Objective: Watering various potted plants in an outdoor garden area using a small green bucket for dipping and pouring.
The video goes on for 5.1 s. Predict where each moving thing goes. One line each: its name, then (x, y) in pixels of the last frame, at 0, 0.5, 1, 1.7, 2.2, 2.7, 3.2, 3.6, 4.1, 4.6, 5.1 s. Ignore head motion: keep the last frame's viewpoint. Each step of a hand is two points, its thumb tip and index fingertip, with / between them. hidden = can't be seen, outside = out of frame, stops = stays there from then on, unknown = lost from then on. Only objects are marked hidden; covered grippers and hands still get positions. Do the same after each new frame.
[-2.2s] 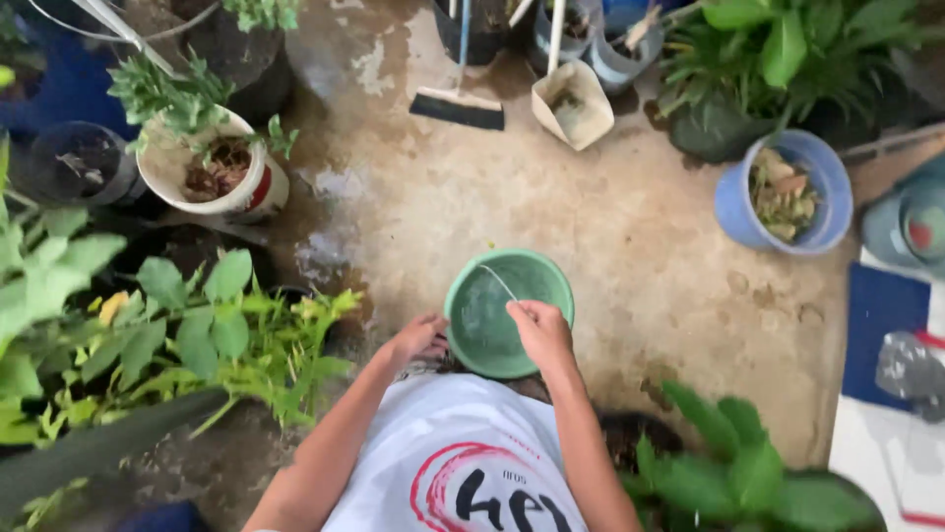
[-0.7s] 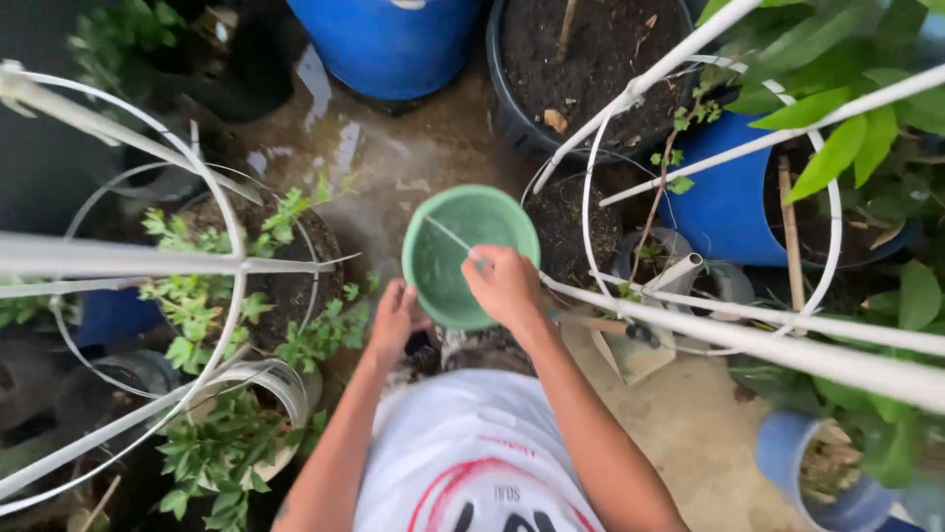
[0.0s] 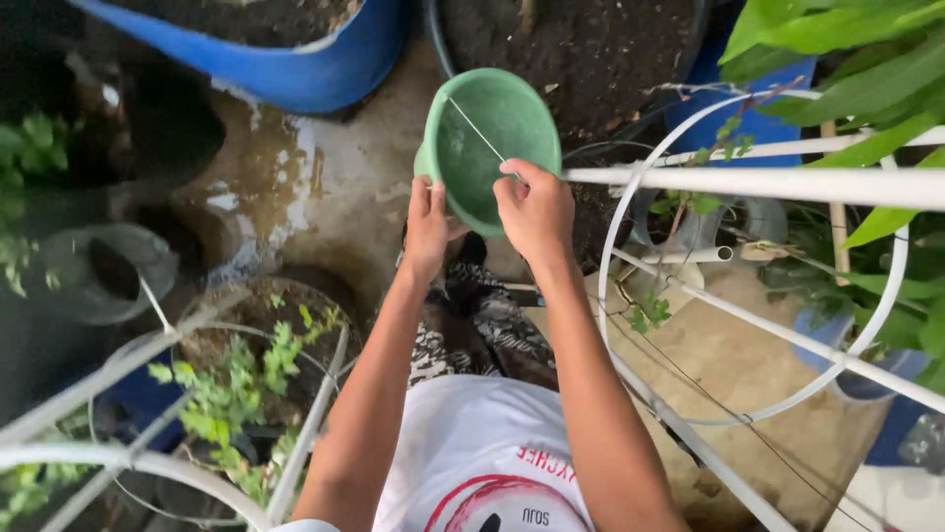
small green bucket with wire handle: (489, 152) (518, 83) (524, 82) (459, 179) (475, 216) (501, 207) (507, 209) (514, 211) stops
left hand: (438, 182)/(447, 182) (486, 113)/(486, 116) (477, 119)/(479, 119) (401, 207)/(406, 211) (432, 233)/(429, 237) (470, 217)/(469, 219) (499, 220)/(496, 221) (517, 222)/(511, 225) stops
right hand: (505, 178)/(507, 165) (526, 122)/(531, 106) (519, 128)/(524, 106) (471, 220)/(470, 204) (484, 248)/(482, 237) (505, 240)/(506, 229) (511, 238)/(519, 231) (513, 239)/(526, 234) stops

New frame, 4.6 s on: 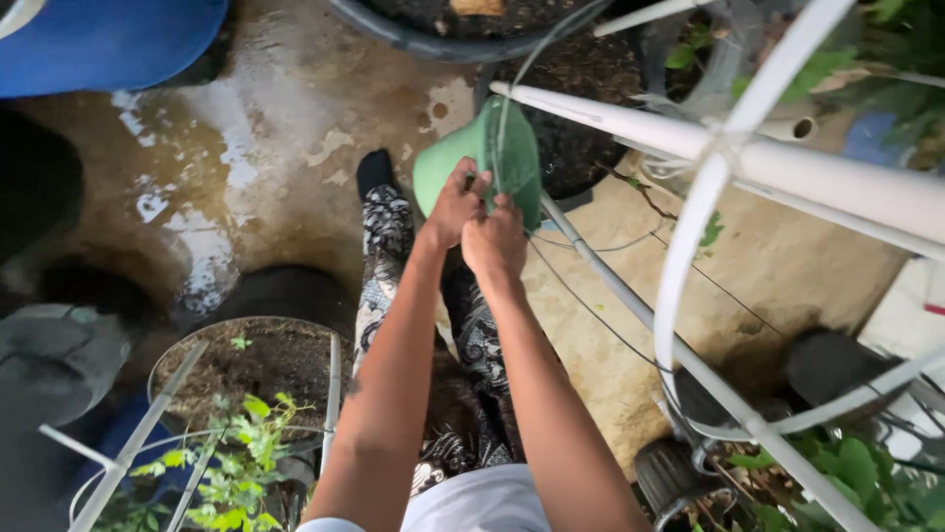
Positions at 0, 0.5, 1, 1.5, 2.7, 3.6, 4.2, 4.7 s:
small green bucket with wire handle: (480, 164) (485, 167) (478, 175) (412, 207) (398, 222) (389, 66) (419, 38) (393, 285)
left hand: (490, 176)/(483, 177) (497, 174)/(488, 180) (456, 193)/(452, 197) (364, 249)/(369, 252) (366, 264)/(365, 260) (360, 72)/(355, 80) (338, 93)/(340, 102) (301, 264)/(287, 259)
right hand: (483, 207)/(501, 196) (484, 204)/(503, 199) (473, 219)/(501, 211) (426, 254)/(436, 243) (411, 278)/(415, 251) (402, 168)/(400, 105) (436, 164)/(449, 99) (430, 355)/(431, 329)

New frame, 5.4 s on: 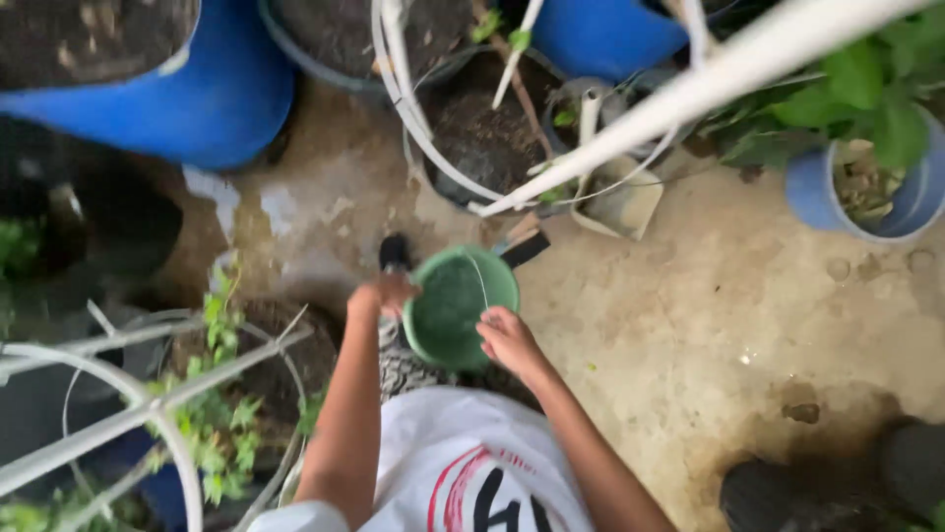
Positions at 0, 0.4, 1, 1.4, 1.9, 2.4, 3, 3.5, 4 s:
small green bucket with wire handle: (459, 307) (592, 342) (705, 268) (760, 236) (812, 163) (788, 33) outside outside outside
left hand: (408, 305)/(408, 297) (537, 313)/(532, 342) (659, 241)/(636, 249) (682, 229)/(687, 221) (755, 193)/(756, 165) (729, 67)/(706, 68) outside outside outside
right hand: (478, 322)/(480, 316) (596, 353)/(597, 350) (711, 302)/(709, 298) (753, 284)/(749, 276) (873, 199)/(866, 204) (853, 44)/(848, 40) outside outside outside

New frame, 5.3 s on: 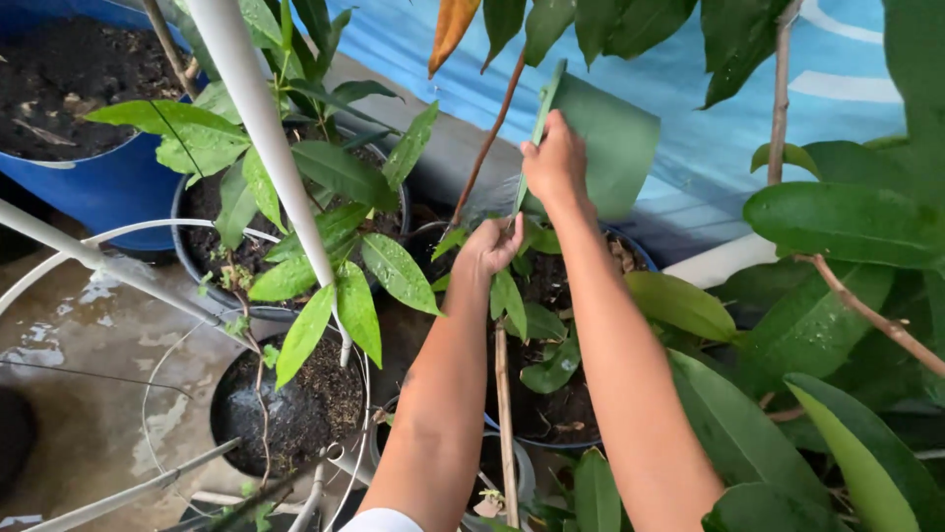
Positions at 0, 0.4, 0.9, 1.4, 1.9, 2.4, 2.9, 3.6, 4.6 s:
small green bucket with wire handle: (588, 145) (560, 197) (492, 481) outside outside outside outside hidden hidden
left hand: (509, 214)/(515, 215) (477, 237)/(479, 222) (412, 517)/(412, 487) outside outside outside outside unknown
right hand: (525, 143)/(542, 132) (555, 221)/(571, 216) (517, 524)/(529, 529) outside outside outside outside outside unknown

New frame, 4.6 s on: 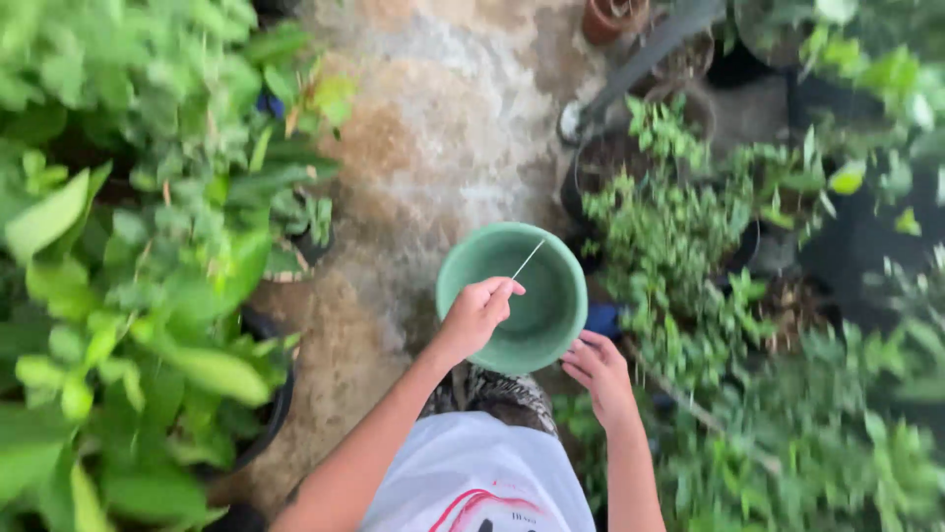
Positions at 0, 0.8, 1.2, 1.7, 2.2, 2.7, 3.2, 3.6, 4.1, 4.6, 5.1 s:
small green bucket with wire handle: (511, 297) outside outside outside outside outside outside outside outside outside outside
left hand: (509, 283)/(522, 294) outside outside outside outside outside outside outside outside outside outside
right hand: (575, 339)/(577, 331) outside outside outside outside outside outside outside outside outside outside

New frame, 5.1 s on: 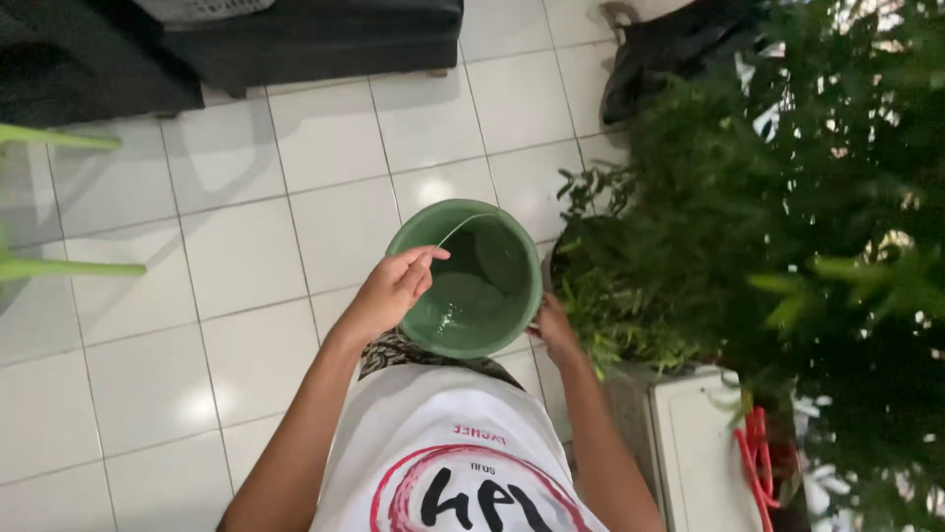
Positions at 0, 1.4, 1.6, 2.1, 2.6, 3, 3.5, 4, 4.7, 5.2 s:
small green bucket with wire handle: (464, 278) outside outside outside outside outside outside outside outside outside
left hand: (427, 258)/(445, 262) outside outside outside outside outside outside outside outside outside
right hand: (530, 300)/(525, 293) outside outside outside outside outside outside outside outside outside

